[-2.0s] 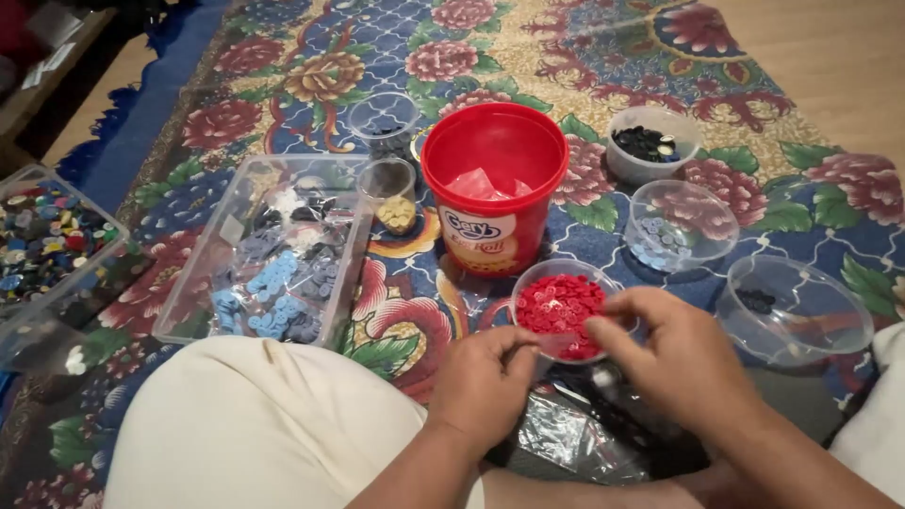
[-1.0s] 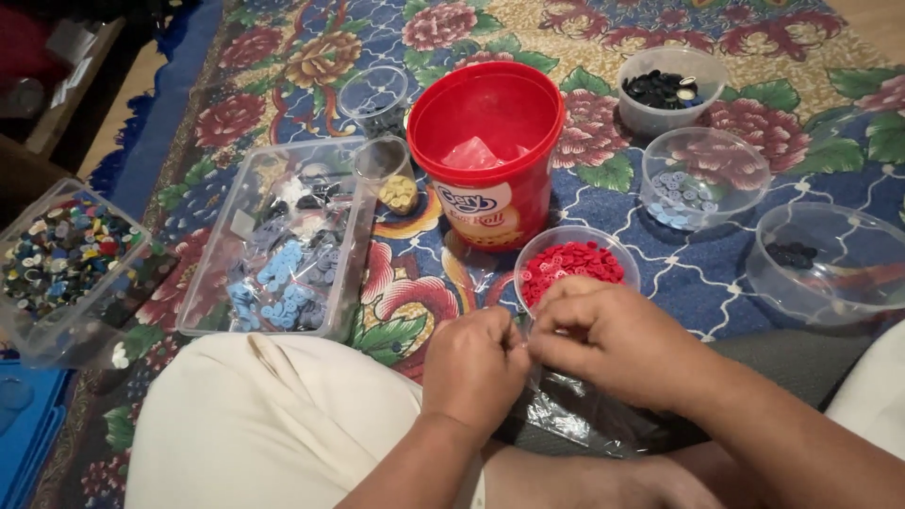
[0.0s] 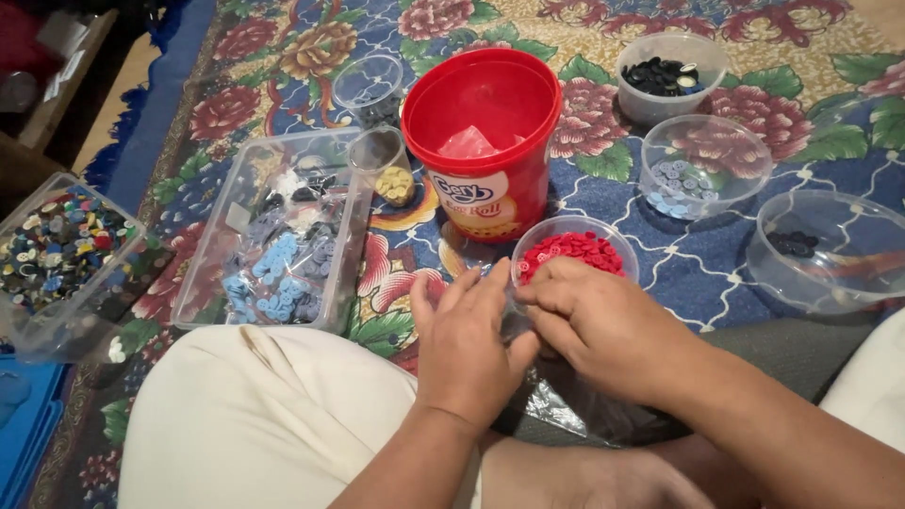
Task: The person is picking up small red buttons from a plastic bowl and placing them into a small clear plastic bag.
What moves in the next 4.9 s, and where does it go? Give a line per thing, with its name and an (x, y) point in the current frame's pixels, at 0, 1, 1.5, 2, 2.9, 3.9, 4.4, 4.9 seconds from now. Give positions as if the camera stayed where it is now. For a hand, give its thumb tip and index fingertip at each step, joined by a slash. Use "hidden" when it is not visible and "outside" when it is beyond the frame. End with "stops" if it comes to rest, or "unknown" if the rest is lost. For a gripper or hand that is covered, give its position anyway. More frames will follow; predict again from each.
small clear zip bag: (513, 317) (527, 291) (524, 301) (518, 299) (532, 290) (482, 276) (510, 307) (510, 301)
left hand: (529, 334)/(507, 266) (546, 302)/(525, 260) (544, 310)/(532, 293) (547, 300)/(518, 264) (547, 298)/(544, 270) (510, 296)/(470, 232) (525, 308)/(516, 272) (529, 313)/(509, 260)
right hand: (537, 319)/(518, 309) (542, 289)/(537, 290) (531, 293)/(526, 290) (575, 291)/(569, 282) (539, 286)/(537, 285) (573, 274)/(592, 281) (528, 305)/(537, 306) (535, 296)/(532, 296)

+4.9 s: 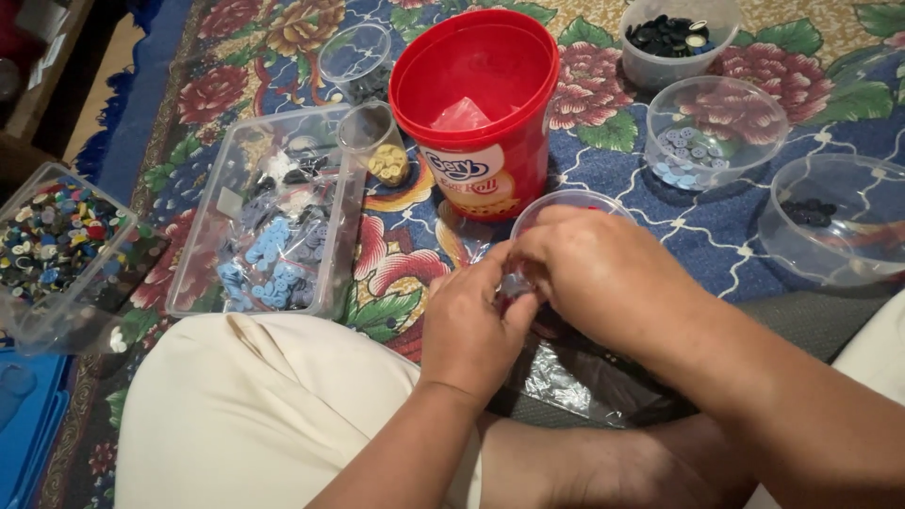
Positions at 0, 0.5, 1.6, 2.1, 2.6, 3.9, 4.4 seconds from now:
small clear zip bag: (513, 287) (443, 257) (516, 291) (478, 262) (517, 289) (514, 296) (468, 259)
left hand: (534, 299)/(512, 244) (471, 261)/(427, 225) (537, 309)/(525, 266) (497, 282)/(471, 238) (538, 302)/(522, 260) (544, 308)/(526, 275) (493, 274)/(457, 235)
right hand: (538, 282)/(535, 281) (616, 305)/(598, 263) (529, 268)/(546, 268) (558, 257)/(562, 259) (543, 272)/(548, 266) (530, 282)/(528, 280) (590, 267)/(595, 269)

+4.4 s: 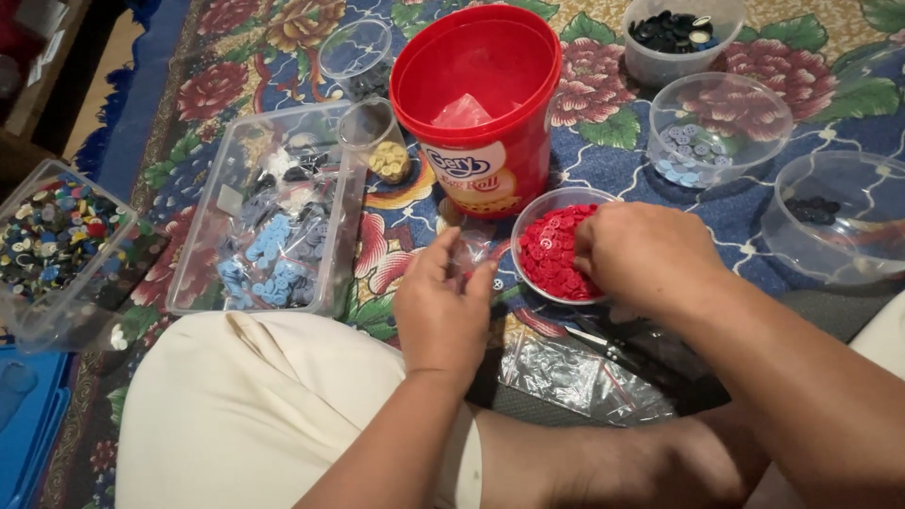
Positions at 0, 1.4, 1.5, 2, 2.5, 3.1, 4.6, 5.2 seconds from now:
small clear zip bag: (470, 257) (520, 290) (518, 291) (454, 263) (514, 281) (444, 254) (475, 236) (506, 287)
left hand: (494, 273)/(458, 233) (541, 311)/(527, 260) (539, 311)/(524, 260) (487, 272)/(446, 234) (536, 304)/(520, 249) (472, 259)/(433, 226) (441, 238)/(450, 229) (534, 320)/(525, 282)
right hand: (592, 266)/(596, 268) (547, 296)/(544, 294) (546, 295)/(539, 291) (558, 264)/(570, 255) (536, 266)/(552, 267) (583, 277)/(589, 278) (526, 234)/(502, 226) (534, 274)/(505, 279)

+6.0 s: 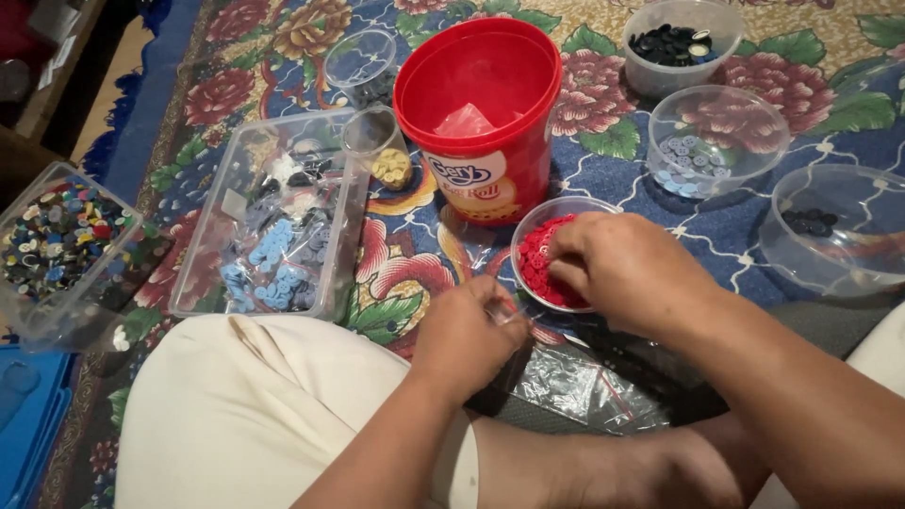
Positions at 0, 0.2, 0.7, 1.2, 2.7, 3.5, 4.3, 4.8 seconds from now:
small clear zip bag: (503, 310) (503, 313) (485, 298) (468, 285) (508, 296) (306, 221) stops
small clear zip bag: (560, 380) (560, 380) (560, 380) (560, 380) (560, 380) (560, 380) (546, 367) (502, 318)
left hand: (522, 328)/(511, 316) (525, 327)/(521, 314) (529, 330)/(535, 309) (498, 293)/(480, 291) (511, 272)/(512, 283) (343, 239)/(296, 238) (522, 342)/(522, 341) (512, 280)/(487, 258)
right hand: (559, 270)/(565, 274) (527, 316)/(529, 312) (513, 311)/(514, 304) (574, 273)/(579, 276) (530, 289)/(527, 293) (548, 304)/(543, 294) (565, 291)/(562, 288) (536, 309)/(524, 307)

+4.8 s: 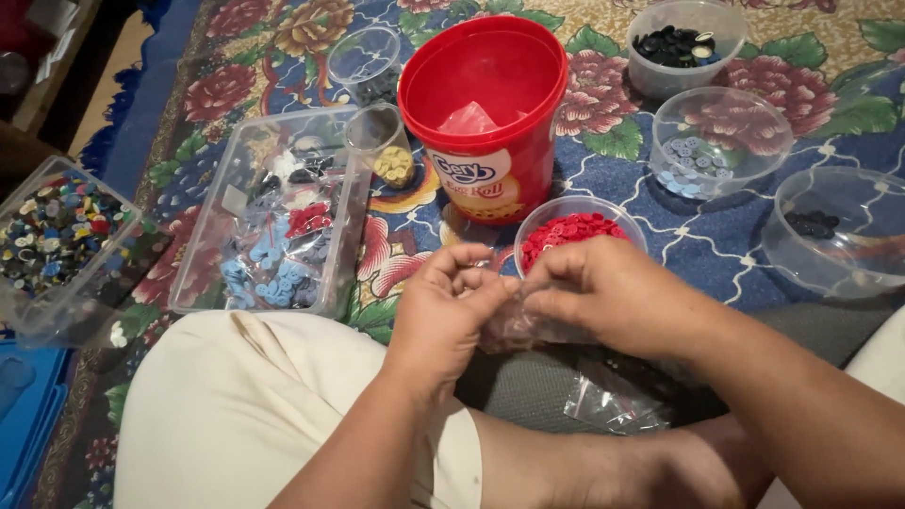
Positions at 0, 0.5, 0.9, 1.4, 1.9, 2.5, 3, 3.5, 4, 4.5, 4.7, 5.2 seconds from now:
small clear zip bag: (518, 320) (510, 267) (499, 272) (491, 263) (506, 272) (508, 265) (492, 252) (493, 259) (499, 268) (503, 269) (503, 273) (515, 278)
left hand: (515, 281)/(489, 258) (507, 275)/(490, 285) (494, 272)/(499, 277) (507, 288)/(507, 292) (503, 281)/(497, 282) (505, 289)/(501, 284) (509, 281)/(518, 266) (505, 273)/(509, 270) (501, 283)/(497, 295) (502, 277)/(497, 274) (508, 275)/(499, 274) (509, 287)/(510, 284)
right hand: (539, 310)/(527, 307) (560, 261)/(547, 266) (509, 287)/(506, 280) (521, 278)/(521, 293) (523, 289)/(526, 295) (534, 286)/(526, 270) (526, 270)/(509, 246) (507, 292)/(499, 251) (531, 281)/(508, 257) (513, 295)/(501, 256) (522, 290)/(510, 258) (540, 281)/(514, 270)

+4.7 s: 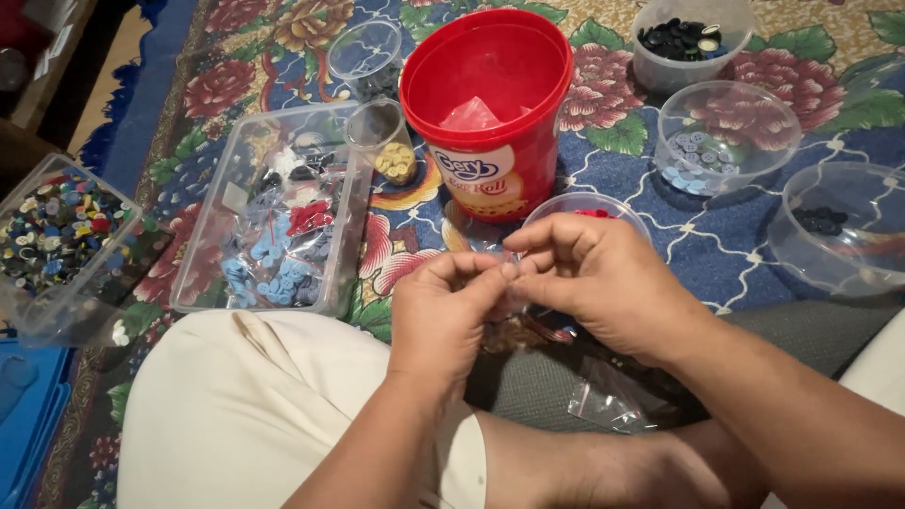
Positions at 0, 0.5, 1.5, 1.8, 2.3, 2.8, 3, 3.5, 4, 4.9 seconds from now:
small clear zip bag: (502, 269) (514, 273) (520, 287) (517, 287) (532, 283) (537, 276) (546, 262) (555, 252) (541, 257) (566, 259)
left hand: (507, 271)/(498, 270) (509, 283)/(509, 281) (543, 309)/(520, 242) (552, 316)/(517, 247) (542, 294)/(528, 261) (562, 287)/(535, 247) (568, 283)/(544, 236) (576, 277)/(554, 231) (554, 265)/(540, 231) (576, 277)/(567, 226)
right hand: (521, 287)/(509, 254) (539, 277)/(513, 266) (538, 275)/(544, 265) (540, 276)/(535, 271) (566, 270)/(555, 266) (598, 254)/(591, 246) (559, 267)/(569, 263) (562, 256)/(561, 248) (549, 241)/(542, 237) (574, 259)/(562, 257)

